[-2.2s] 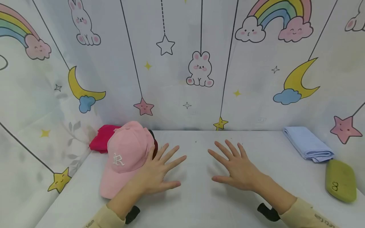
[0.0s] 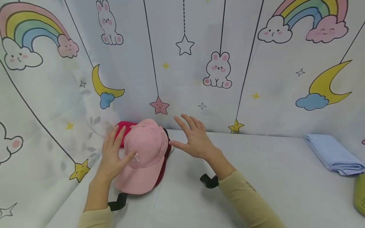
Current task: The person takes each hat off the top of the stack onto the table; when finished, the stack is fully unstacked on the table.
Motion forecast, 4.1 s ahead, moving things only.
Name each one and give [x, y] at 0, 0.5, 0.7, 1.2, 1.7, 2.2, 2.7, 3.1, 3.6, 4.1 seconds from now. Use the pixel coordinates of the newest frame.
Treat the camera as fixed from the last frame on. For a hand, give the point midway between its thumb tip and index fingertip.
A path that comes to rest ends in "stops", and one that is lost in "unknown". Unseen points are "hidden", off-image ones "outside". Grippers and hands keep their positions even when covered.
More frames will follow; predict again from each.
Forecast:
pink baseball cap: [144, 156] [144, 156] [144, 156] [144, 156] [140, 157] [140, 157] [140, 156] [140, 155] [141, 149] [146, 145]
left hand: [131, 140] [125, 144] [124, 146] [122, 151] [125, 156] [127, 161] [126, 163] [126, 163] [125, 156] [131, 150]
right hand: [173, 130] [158, 127] [156, 128] [151, 135] [151, 138] [149, 139] [148, 139] [148, 137] [150, 130] [156, 123]

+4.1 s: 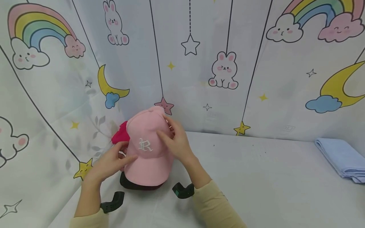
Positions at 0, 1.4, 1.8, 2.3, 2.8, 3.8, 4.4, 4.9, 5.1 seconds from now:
pink baseball cap: [148, 146] [197, 135] [201, 139] [201, 145] [199, 149] [200, 149] [199, 147] [200, 144] [200, 143]
left hand: [135, 151] [183, 140] [188, 143] [188, 148] [188, 152] [182, 142] [157, 139] [133, 137] [131, 138]
right hand: [160, 124] [210, 114] [216, 120] [214, 126] [213, 131] [207, 141] [208, 138] [209, 135] [210, 134]

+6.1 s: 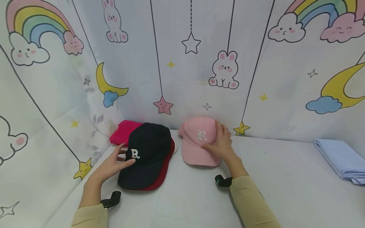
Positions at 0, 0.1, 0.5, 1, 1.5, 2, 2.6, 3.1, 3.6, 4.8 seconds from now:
black baseball cap: [145, 156] [145, 156] [145, 156] [145, 156] [145, 156] [145, 156] [142, 155] [143, 155] [142, 154] [142, 143]
left hand: [130, 153] [130, 154] [130, 157] [130, 158] [130, 157] [130, 156] [129, 156] [130, 156] [129, 153] [129, 140]
right hand: [210, 133] [210, 133] [211, 133] [209, 131] [198, 130] [173, 132] [157, 140] [155, 144] [155, 141] [157, 130]

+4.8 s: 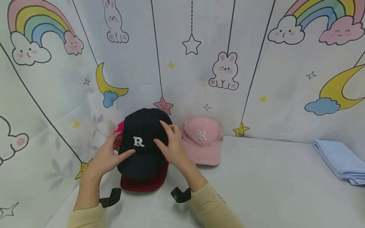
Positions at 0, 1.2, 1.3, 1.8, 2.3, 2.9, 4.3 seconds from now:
black baseball cap: [144, 144] [162, 142] [163, 142] [177, 143] [193, 142] [211, 144] [250, 143]
left hand: [129, 141] [145, 142] [147, 142] [158, 144] [176, 144] [196, 140] [233, 138]
right hand: [158, 130] [177, 128] [180, 128] [191, 128] [208, 126] [227, 127] [277, 122]

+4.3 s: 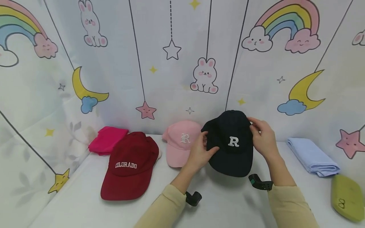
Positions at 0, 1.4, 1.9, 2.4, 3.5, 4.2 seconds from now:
left hand: [215, 139] [211, 143] [200, 141] [186, 140] [125, 138] [117, 152]
right hand: [253, 122] [240, 131] [237, 140] [236, 142] [233, 140] [220, 132]

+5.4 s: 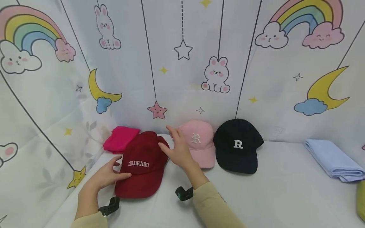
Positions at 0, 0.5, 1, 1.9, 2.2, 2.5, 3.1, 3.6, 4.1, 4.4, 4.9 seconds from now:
dark red Colorado cap: [142, 165] [141, 165] [140, 164] [140, 159] [142, 155] [145, 153] [152, 149] [162, 146] [182, 142] [192, 140] [212, 139]
left hand: [126, 166] [126, 168] [127, 168] [125, 158] [127, 154] [130, 151] [136, 148] [147, 146] [166, 144] [176, 141] [195, 139]
right hand: [163, 136] [156, 149] [155, 150] [155, 144] [158, 140] [161, 136] [170, 130] [181, 125] [200, 121] [211, 121] [233, 121]

